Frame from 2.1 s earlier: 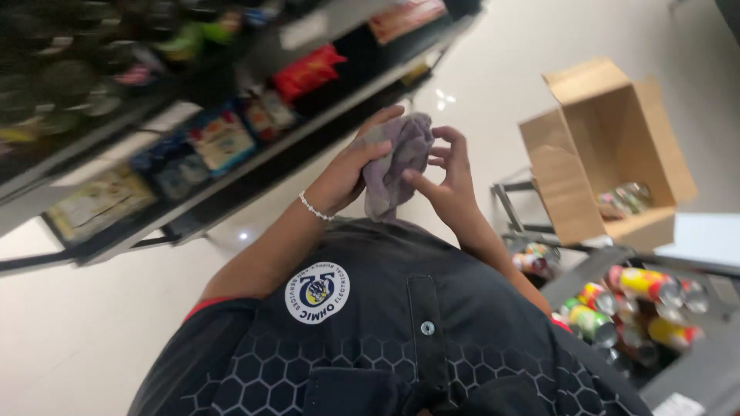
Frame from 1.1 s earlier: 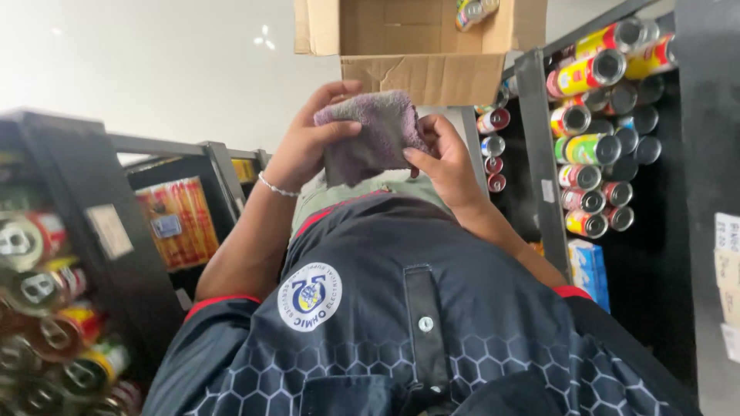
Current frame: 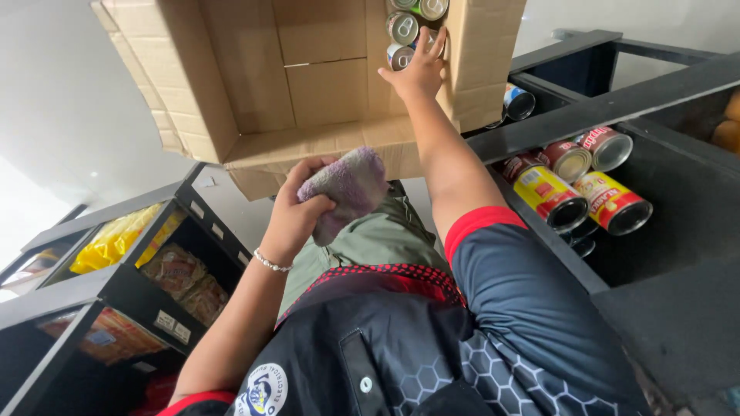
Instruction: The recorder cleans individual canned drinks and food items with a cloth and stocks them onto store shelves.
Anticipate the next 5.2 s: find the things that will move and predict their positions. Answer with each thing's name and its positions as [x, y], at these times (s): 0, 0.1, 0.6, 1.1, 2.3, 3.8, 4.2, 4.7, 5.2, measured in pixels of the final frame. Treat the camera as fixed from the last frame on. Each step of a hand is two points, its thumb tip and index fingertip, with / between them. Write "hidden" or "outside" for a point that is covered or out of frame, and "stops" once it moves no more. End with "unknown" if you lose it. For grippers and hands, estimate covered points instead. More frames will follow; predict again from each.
purple-grey cleaning cloth: [346, 191] [341, 183] [354, 175] [210, 297] outside outside outside outside outside
blue and white can with colorful print: [431, 44] [431, 44] [423, 59] [305, 222] outside outside outside outside outside
white-labelled pull-tab can: [400, 58] [400, 55] [406, 73] [305, 257] outside outside outside outside outside
left hand: [327, 205]/[333, 165] [325, 196]/[330, 157] [341, 192]/[342, 154] [195, 310]/[182, 270] outside outside outside outside outside
right hand: [383, 73]/[426, 26] [384, 65]/[423, 28] [395, 82]/[422, 53] [315, 264]/[320, 235] outside outside outside outside outside

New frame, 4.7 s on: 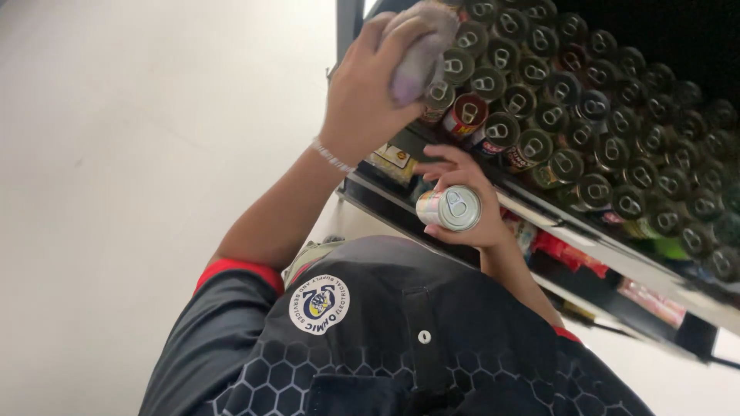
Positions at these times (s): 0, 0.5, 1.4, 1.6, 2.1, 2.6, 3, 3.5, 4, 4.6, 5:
purple-grey cleaning cloth: [419, 49] [435, 11] [476, 144] [477, 167] [448, 140] [389, 143] [356, 98] [371, 120] [373, 127] [422, 171] [554, 329]
blue and white can with colorful print: [431, 113] outside [435, 30] [435, 30] [435, 30] [435, 30] [435, 30] [435, 30] [435, 30] [435, 30] hidden
white-labelled pull-tab can: [449, 208] [457, 200] [448, 200] [441, 197] [422, 187] [401, 167] [410, 63] [406, 45] [411, 47] [416, 35] hidden
left hand: [426, 98]/[426, 27] [440, 41]/outside [462, 189]/[492, 133] [472, 220]/[504, 182] [454, 154]/[460, 124] [398, 134]/[416, 127] [359, 105]/[354, 80] [365, 136]/[374, 104] [370, 143]/[377, 112] [415, 177]/[433, 158] [545, 331]/[575, 316]
right hand: [426, 229]/[436, 188] [431, 223]/[446, 185] [434, 190]/[465, 154] [423, 187]/[441, 150] [398, 198]/[425, 158] [370, 188]/[397, 143] [381, 92]/[430, 46] [396, 67]/[428, 9] [395, 72]/[448, 8] [452, 165]/[477, 131] [523, 348]/[553, 333]

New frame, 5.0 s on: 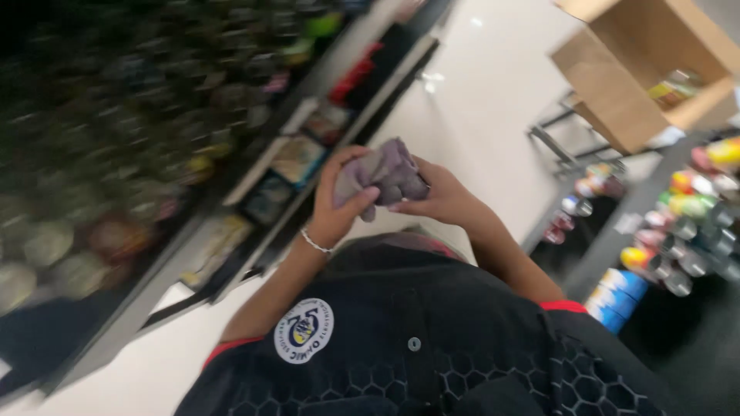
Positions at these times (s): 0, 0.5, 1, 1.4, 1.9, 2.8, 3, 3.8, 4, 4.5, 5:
purple-grey cleaning cloth: [379, 176] [623, 132] [677, 4] outside outside [728, 7] [718, 2] outside outside outside [624, 73]
green-labelled can: hidden hidden hidden hidden [710, 77] [684, 89] [695, 68] outside outside outside [652, 28]
gold-topped can with multicolor label: hidden hidden hidden hidden [689, 75] [671, 91] [680, 69] outside outside outside [709, 2]
left hand: [375, 193]/[366, 155] [612, 120]/[623, 89] outside outside outside [736, 9]/[720, 5] [729, 2]/[710, 4] outside outside outside [618, 65]/[594, 52]
right hand: [393, 210]/[389, 166] [641, 147]/[647, 132] [700, 14]/[713, 8] outside/[738, 7] [675, 77]/[716, 73] [666, 92]/[692, 88] [680, 69]/[699, 69] outside outside outside [725, 13]/[703, 25]

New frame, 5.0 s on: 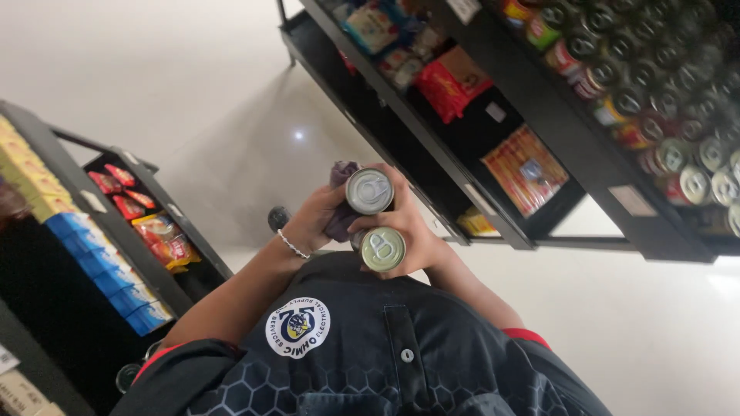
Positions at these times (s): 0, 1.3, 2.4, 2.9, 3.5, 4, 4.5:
purple-grey cleaning cloth: [341, 199] outside outside outside outside outside outside
green-labelled can: [369, 192] outside outside outside outside outside outside
gold-topped can with multicolor label: [382, 248] outside outside outside outside outside outside
left hand: [346, 178]/[371, 178] outside outside outside outside outside outside
right hand: [368, 271]/[355, 227] outside outside outside outside outside outside

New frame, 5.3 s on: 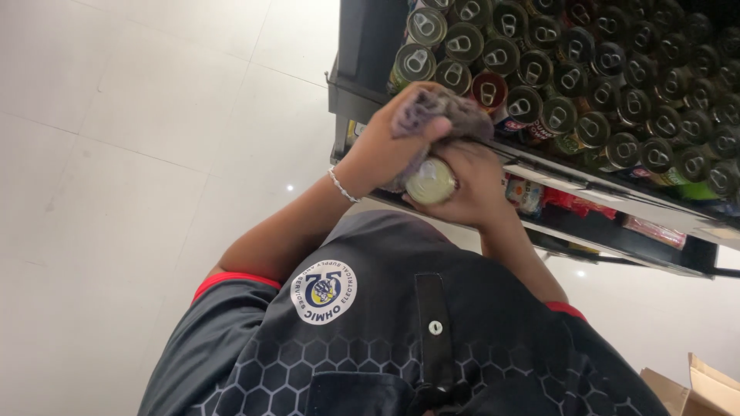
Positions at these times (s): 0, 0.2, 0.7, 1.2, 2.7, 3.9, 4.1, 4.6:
purple-grey cleaning cloth: [437, 118] [411, 120] [336, 133] [309, 136] [559, 367] outside outside outside
gold-topped can with multicolor label: [429, 181] [418, 191] [456, 22] hidden hidden hidden hidden hidden
left hand: [447, 127]/[447, 98] [410, 131]/[424, 115] [315, 100]/[342, 97] [298, 108]/[317, 104] [573, 369]/[581, 365] outside outside outside
right hand: [410, 199]/[424, 157] [382, 211]/[405, 157] [428, 27]/outside [387, 18]/outside [568, 394]/[572, 389] outside outside outside

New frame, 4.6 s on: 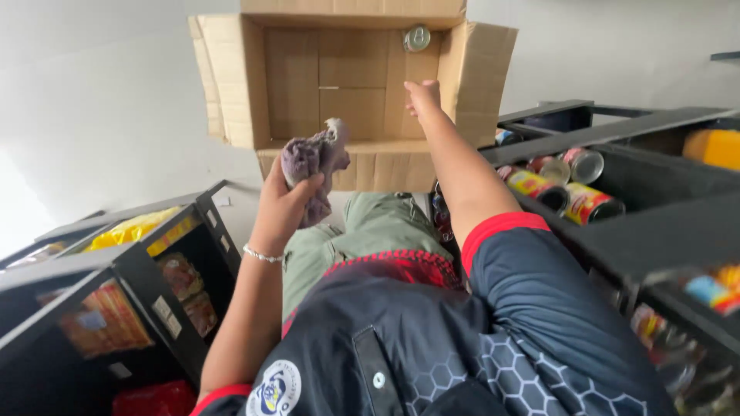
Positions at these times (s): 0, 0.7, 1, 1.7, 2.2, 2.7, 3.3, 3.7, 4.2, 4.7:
purple-grey cleaning cloth: [314, 165] [344, 138] [338, 148] [174, 255] [194, 384] outside outside outside outside outside
yellow and white labelled can: [416, 39] [415, 35] [402, 70] [134, 403] outside outside outside outside outside outside
left hand: [318, 178]/[307, 149] [344, 142]/[336, 126] [338, 153]/[331, 131] [115, 286]/[144, 269] [161, 385]/[189, 357] outside outside outside outside outside
right hand: [405, 83]/[421, 82] [407, 49]/[429, 29] [395, 82]/[420, 66] [163, 372]/[139, 341] outside outside outside outside outside outside

